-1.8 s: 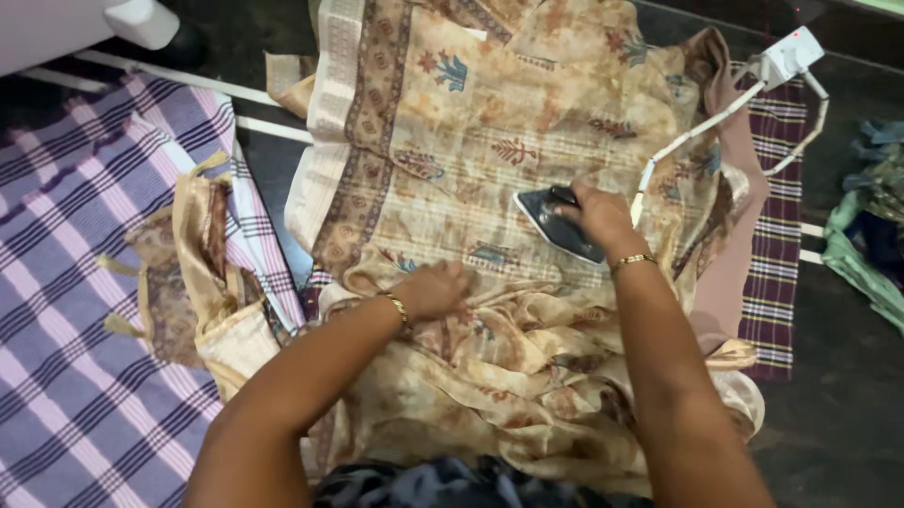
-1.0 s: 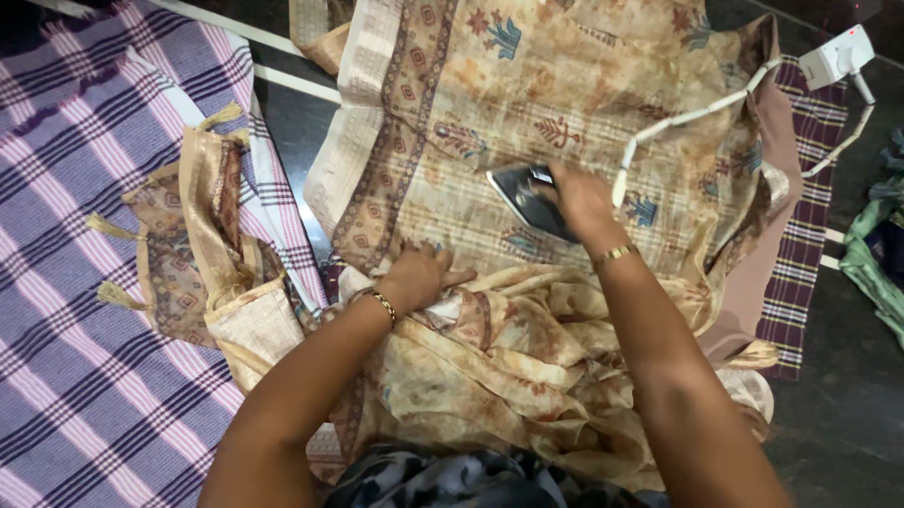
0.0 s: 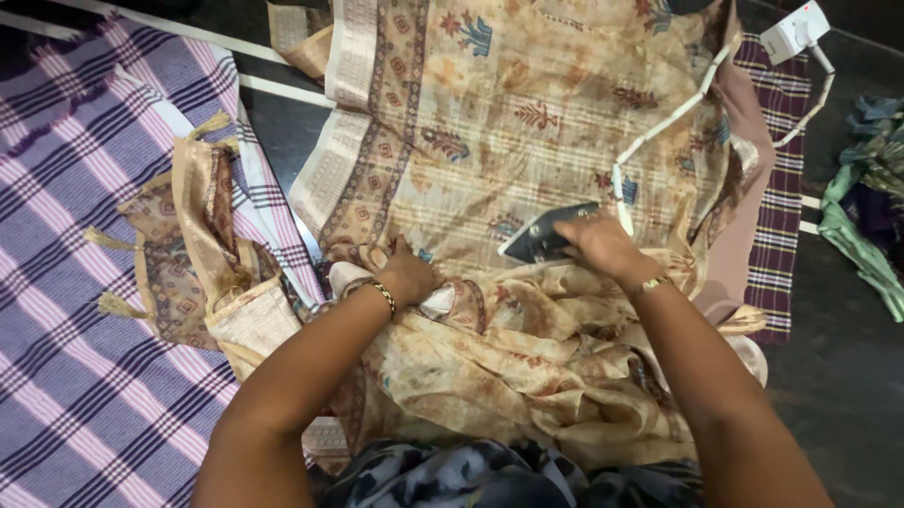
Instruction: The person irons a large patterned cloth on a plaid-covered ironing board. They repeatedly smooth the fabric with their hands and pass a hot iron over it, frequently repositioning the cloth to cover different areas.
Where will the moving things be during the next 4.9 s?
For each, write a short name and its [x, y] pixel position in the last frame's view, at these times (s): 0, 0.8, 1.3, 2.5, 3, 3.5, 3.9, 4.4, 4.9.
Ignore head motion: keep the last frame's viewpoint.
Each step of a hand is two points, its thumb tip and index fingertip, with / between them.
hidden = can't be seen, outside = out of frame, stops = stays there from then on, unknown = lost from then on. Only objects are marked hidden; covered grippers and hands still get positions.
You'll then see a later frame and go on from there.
black electric iron: [548, 237] [503, 231] [498, 147] [628, 240] [527, 222] [439, 162] [444, 131] [520, 182] [640, 227]
left hand: [431, 286]/[431, 286] [430, 289]/[426, 286] [412, 299]/[413, 297] [436, 289]/[438, 289] [438, 292]/[442, 291] [445, 289]/[441, 290] [451, 287]/[450, 287] [464, 287]/[484, 270] [496, 261]/[485, 226]
right hand: [565, 250]/[556, 231] [520, 233]/[518, 216] [520, 133]/[527, 117] [630, 225]/[646, 205] [538, 227]/[540, 206] [458, 155]/[465, 134] [468, 111]/[473, 96] [540, 168]/[551, 151] [653, 210]/[680, 194]

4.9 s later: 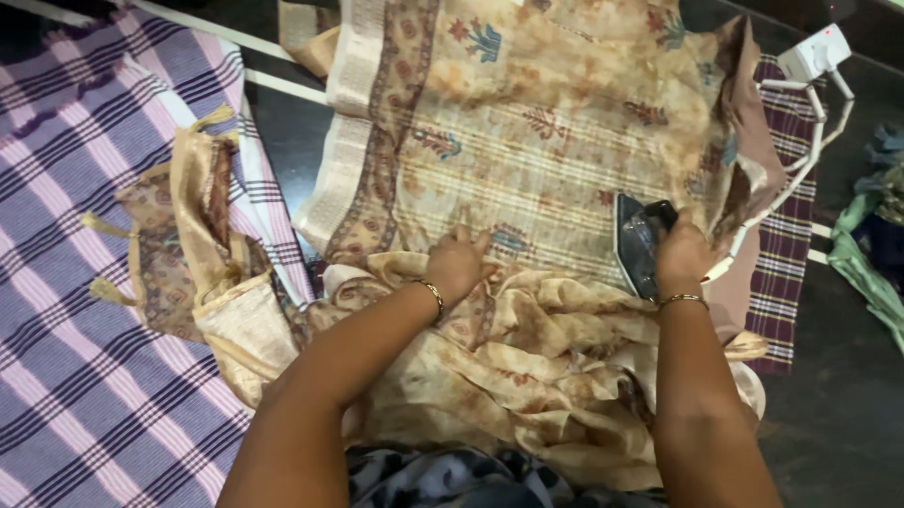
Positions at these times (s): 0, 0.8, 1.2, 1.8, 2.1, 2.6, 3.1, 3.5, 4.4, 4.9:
black electric iron: [641, 244] [695, 264] [711, 271] [711, 271] [700, 266] [671, 260] [479, 202] [421, 211] [415, 221] [398, 208]
beige patterned saree: [508, 251] [522, 260] [516, 259] [543, 260] [548, 260] [545, 254] [521, 249] [504, 256] [496, 267] [506, 255]
left hand: [494, 269]/[486, 233] [510, 285]/[514, 275] [494, 305]/[480, 258] [487, 318]/[470, 292] [474, 317]/[474, 286] [450, 319]/[458, 282] [461, 310]/[459, 291] [468, 327]/[459, 298] [392, 276]/[393, 252] [384, 273]/[383, 263]
right hand: [656, 227]/[685, 213] [708, 241]/[753, 222] [522, 188]/[554, 172] [623, 190]/[634, 168] [700, 241]/[755, 233] [672, 244]/[690, 230] [483, 205]/[481, 179] [434, 215]/[434, 197] [423, 217]/[426, 196] [415, 194]/[418, 179]

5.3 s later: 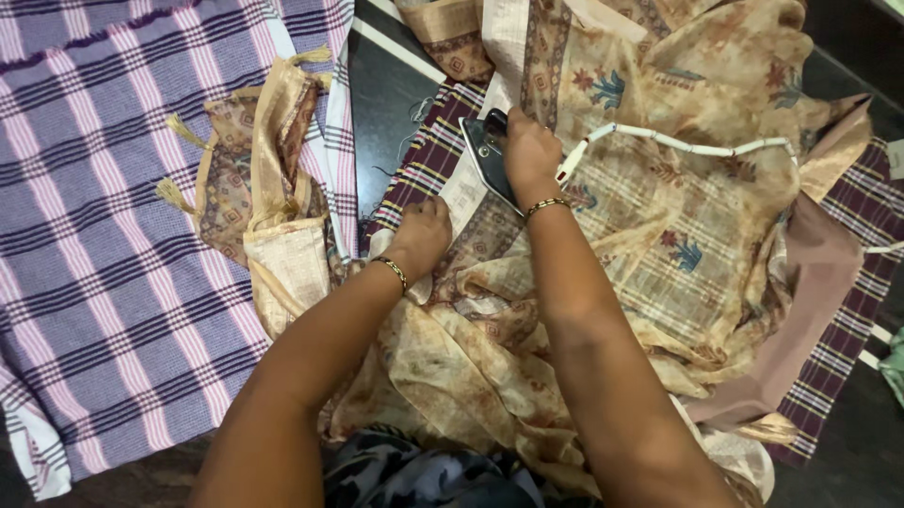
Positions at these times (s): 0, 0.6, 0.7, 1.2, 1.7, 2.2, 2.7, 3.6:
black electric iron: [492, 157] [568, 233] [588, 242] [554, 240] [482, 175] [541, 180] [565, 231] [502, 146]
beige patterned saree: [565, 268] [559, 276] [560, 278] [562, 277] [560, 270] [552, 266] [561, 274] [547, 266]
left hand: [432, 241]/[435, 214] [437, 245]/[437, 214] [440, 252]/[438, 215] [447, 255]/[444, 213] [451, 249]/[442, 209] [445, 254]/[448, 216] [444, 255]/[440, 221] [448, 261]/[440, 241]
right hand: [499, 139]/[514, 126] [579, 227]/[596, 196] [601, 234]/[616, 214] [561, 238]/[576, 224] [494, 165]/[505, 153] [546, 161]/[565, 145] [562, 224]/[572, 207] [507, 135]/[528, 117]

